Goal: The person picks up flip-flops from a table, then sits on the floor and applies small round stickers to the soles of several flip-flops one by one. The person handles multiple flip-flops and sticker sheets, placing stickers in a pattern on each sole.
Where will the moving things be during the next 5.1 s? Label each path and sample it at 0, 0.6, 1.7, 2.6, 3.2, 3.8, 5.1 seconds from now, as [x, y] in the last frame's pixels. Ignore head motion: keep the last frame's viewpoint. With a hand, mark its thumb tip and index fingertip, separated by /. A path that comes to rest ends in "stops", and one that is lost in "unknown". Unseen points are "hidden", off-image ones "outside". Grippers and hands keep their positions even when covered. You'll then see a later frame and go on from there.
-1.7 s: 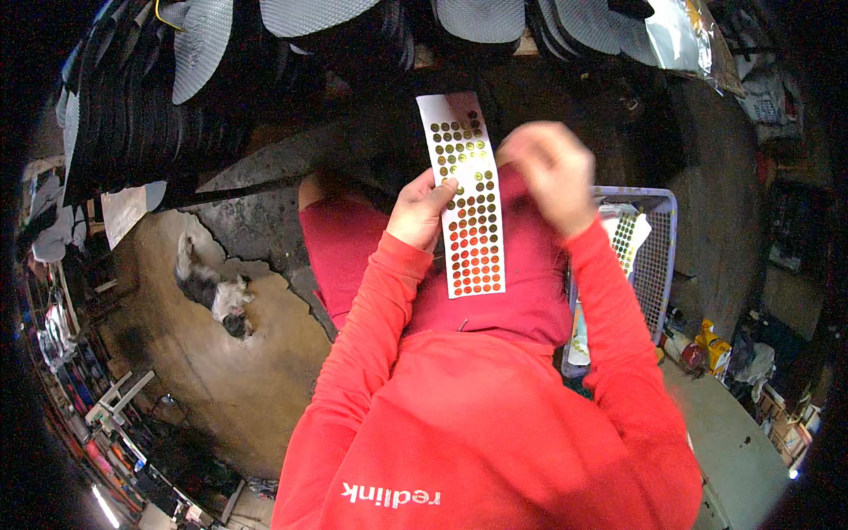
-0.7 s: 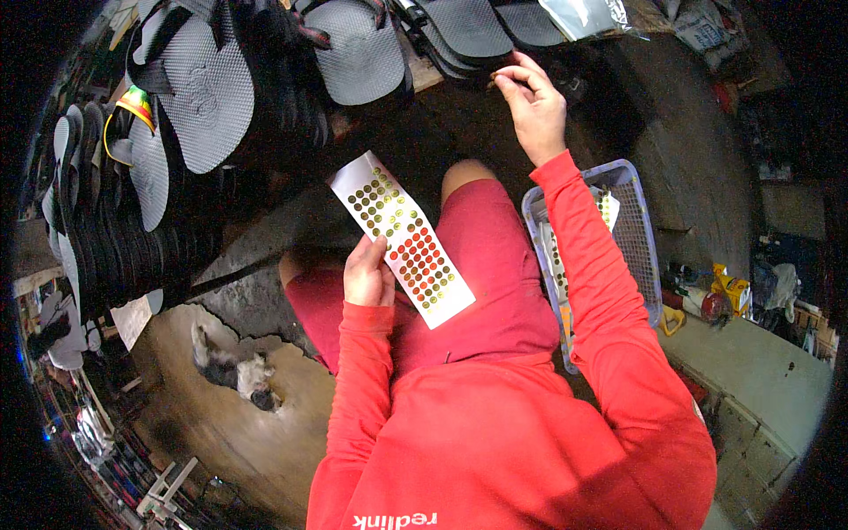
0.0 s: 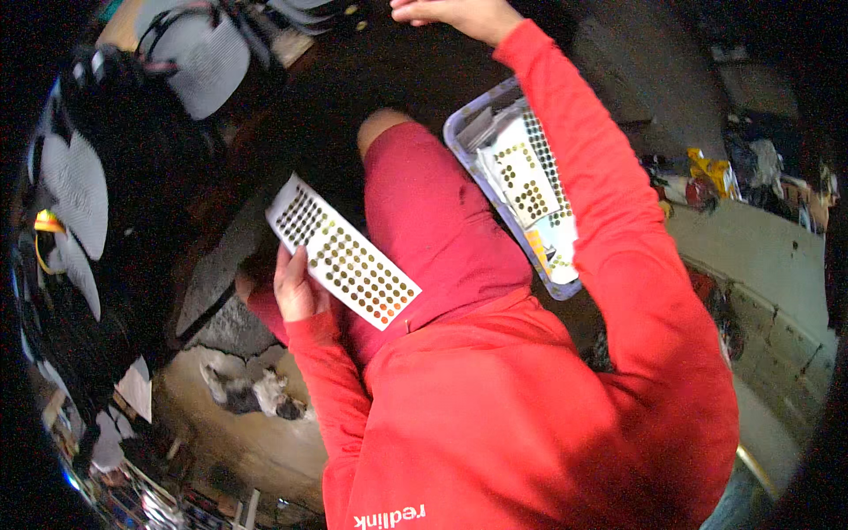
long sheet of round gold stickers: [343, 254] [331, 272] [345, 172] [385, 231] [312, 280] [370, 320] [327, 324]
long sheet of large round gold stickers: [545, 156] [549, 156] [412, 208] [333, 240] [292, 235] [304, 281] [268, 309]
left hand: [301, 251]/[295, 227] [283, 264]/[286, 243] [354, 202]/[396, 192] [306, 238]/[319, 226] [250, 288]/[290, 251] [306, 301]/[319, 289] [257, 322]/[270, 316]
right hand: [432, 27]/[450, 21] [555, 161]/[568, 159] [452, 193]/[448, 188] outside [311, 212]/[312, 208] [309, 284]/[299, 279] [224, 216]/[222, 210]

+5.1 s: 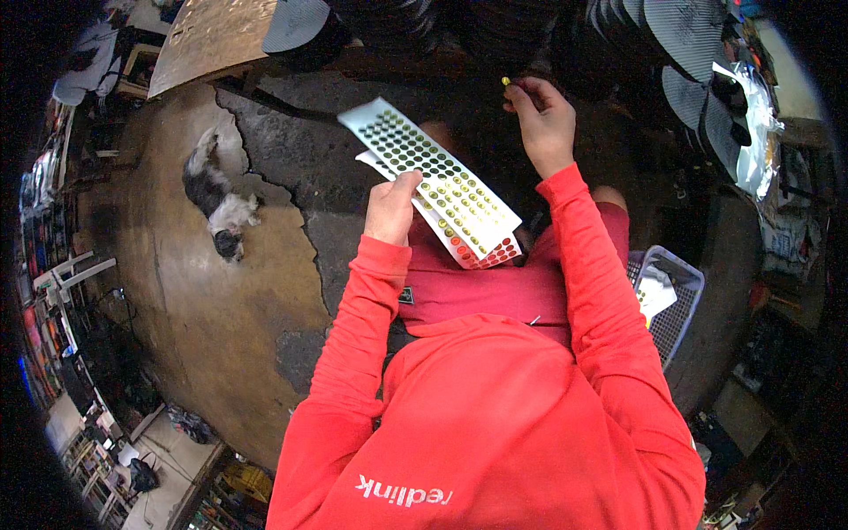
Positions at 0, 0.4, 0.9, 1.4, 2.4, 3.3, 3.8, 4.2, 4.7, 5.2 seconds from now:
long sheet of round gold stickers: [466, 246] [465, 248] [455, 241] [474, 230] [483, 205] hidden hidden hidden hidden hidden
long sheet of large round gold stickers: [431, 175] [441, 184] [437, 171] [458, 152] [467, 143] [452, 156] [459, 149] [441, 142] [441, 144] [434, 150]
left hand: [414, 169]/[427, 181] [414, 177]/[427, 187] [428, 169]/[450, 181] [458, 152]/[469, 164] [449, 138]/[461, 151] [441, 157]/[457, 164] [450, 145]/[467, 159] [428, 135]/[444, 150] [430, 149]/[446, 155] [407, 146]/[435, 137]
right hand: [513, 93]/[511, 87] [507, 86]/[515, 79] [463, 191]/[455, 172] [483, 180]/[475, 163] [523, 78]/[526, 71] [493, 162]/[484, 145] [499, 171]/[487, 154] [523, 64]/[526, 57] [516, 54]/[534, 54] [488, 162]/[469, 144]

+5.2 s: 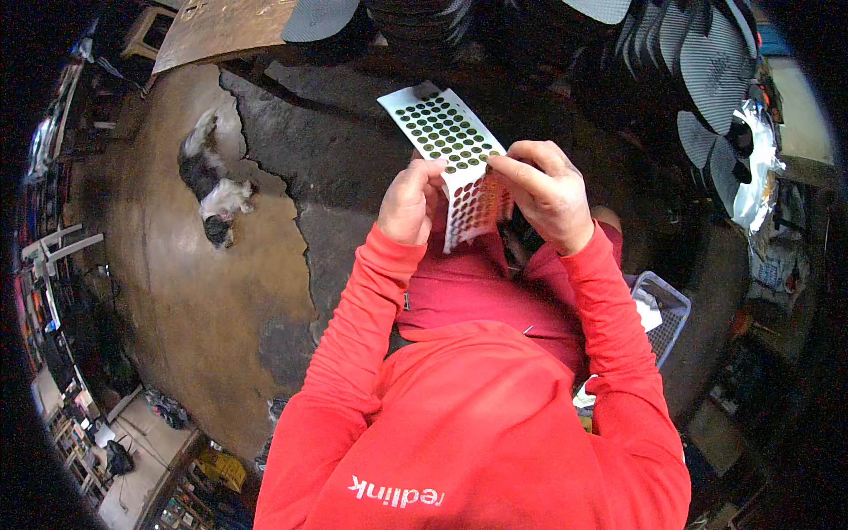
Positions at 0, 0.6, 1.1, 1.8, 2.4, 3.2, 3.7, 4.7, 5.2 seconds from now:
long sheet of round gold stickers: hidden hidden hidden [470, 122] [482, 139] [495, 152] [501, 159] [542, 200] [515, 184]
long sheet of large round gold stickers: [458, 162] [461, 159] [453, 162] [456, 165] [455, 171] [432, 159] [470, 184] [512, 204] [483, 195]
half-used sheet of round gold stickers: hidden hidden hidden hidden hidden hidden hidden [585, 346] [614, 357]
short sheet of small gold stickers: hidden hidden hidden hidden hidden hidden [610, 323] [649, 325] [649, 325]
left hand: [432, 155]/[459, 148] [455, 152]/[469, 155] [452, 162]/[465, 164] [451, 169]/[472, 167] [443, 168]/[461, 166] [428, 185]/[432, 167] [460, 174]/[461, 123] [504, 207]/[518, 191] [472, 200]/[487, 187]
right hand: [509, 180]/[496, 162] [545, 116]/[547, 110] [568, 57]/[581, 63] [517, 197]/[501, 174] [596, 54]/[601, 48] [522, 139]/[526, 146] [638, 317]/[636, 316] [595, 331]/[596, 338] [625, 352]/[620, 357]

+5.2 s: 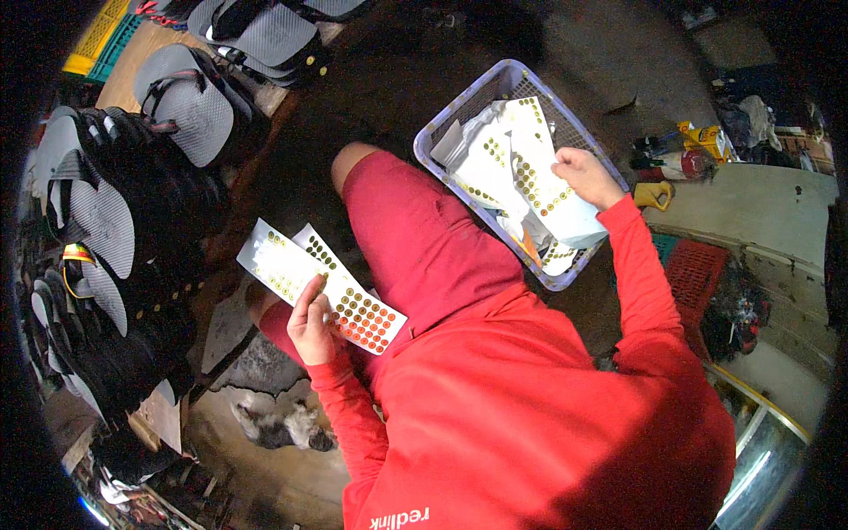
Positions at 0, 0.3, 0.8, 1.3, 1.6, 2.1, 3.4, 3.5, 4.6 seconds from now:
long sheet of round gold stickers: [322, 254] [322, 242] [342, 230] hidden hidden hidden [346, 243] [345, 243] [341, 230]
long sheet of large round gold stickers: [322, 288] [316, 275] [329, 260] [333, 194] [432, 281] [403, 254] [404, 281] [403, 284] [383, 277]
half-used sheet of round gold stickers: [551, 183] [565, 162] [513, 208] [369, 235] [380, 252] [363, 265] [344, 283] [343, 283] [354, 281]
left hand: [320, 301]/[318, 280] [317, 288]/[314, 267] [336, 269]/[337, 251] [361, 253]/[372, 242] [356, 261]/[364, 245] [352, 263]/[376, 274] [321, 285]/[337, 283] [318, 286]/[333, 284] [320, 272]/[325, 271]
right hand: [550, 168]/[555, 174] [581, 155]/[576, 163] [532, 186]/[527, 187] [399, 210]/[380, 188] [405, 217]/[419, 163] [377, 259]/[367, 254] [436, 19]/[434, 11] [436, 12]/outside [582, 294]/[571, 269]

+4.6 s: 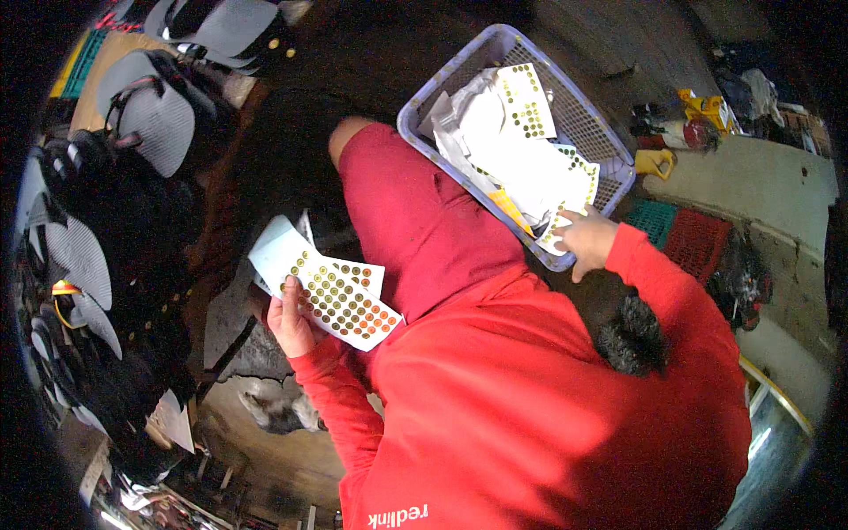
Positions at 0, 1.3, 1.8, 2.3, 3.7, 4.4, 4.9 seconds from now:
long sheet of round gold stickers: [306, 231] [271, 279] [272, 281] [263, 270] hidden hidden hidden
half-used sheet of round gold stickers: [325, 284] [325, 283] [325, 282] [328, 286] [342, 382] [331, 385] [326, 388]
partly used sheet of small round gold stickers: hidden [524, 155] [540, 157] [550, 138] [277, 362] [279, 366] [277, 370]
left hand: [288, 278]/[295, 275] [294, 279]/[300, 270] [295, 279]/[301, 270] [295, 274]/[254, 268] [257, 359]/[298, 349] [254, 377]/[280, 358] [255, 381]/[266, 357]
right hand: [577, 280]/[565, 251] [485, 166]/[500, 144] [542, 144]/[530, 142] [568, 120]/[551, 114] [275, 351]/[263, 356] [209, 294]/[207, 287] [208, 288]/[220, 280]

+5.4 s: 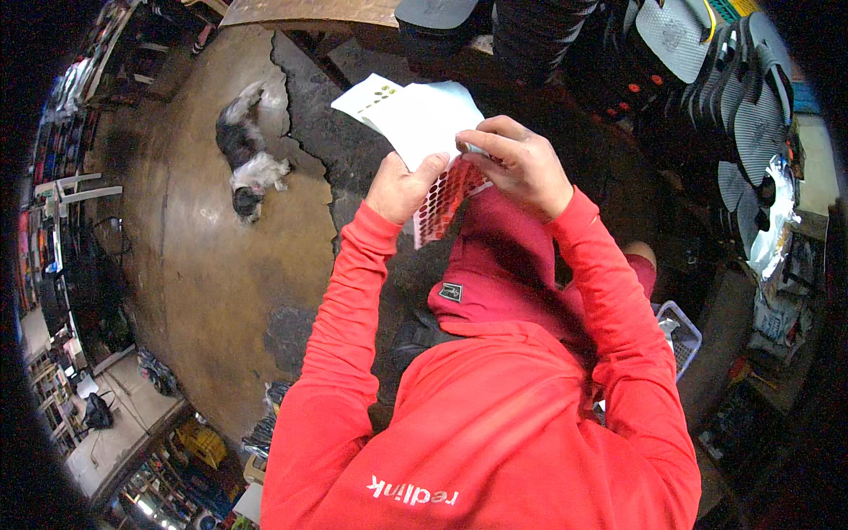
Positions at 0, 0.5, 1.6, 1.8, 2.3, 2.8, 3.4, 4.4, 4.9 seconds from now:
partly used sheet of small round gold stickers: [440, 152] [449, 164] [452, 159] [452, 164] [450, 173] [446, 176] [455, 174] [444, 150] [448, 156]
left hand: [440, 155]/[449, 148] [451, 146]/[467, 145] [451, 129]/[465, 131] [446, 130]/[456, 133] [440, 146]/[448, 143] [430, 136]/[449, 145] [439, 119]/[472, 138] [392, 120]/[423, 121] [408, 127]/[429, 123]
right hand: [476, 161]/[462, 140] [486, 164]/[479, 148] [489, 147]/[481, 133] [511, 103]/[509, 99] [524, 75]/[531, 77] [471, 185]/[453, 166] [474, 164]/[467, 150] [531, 71]/[531, 65] [533, 63]/[544, 81]

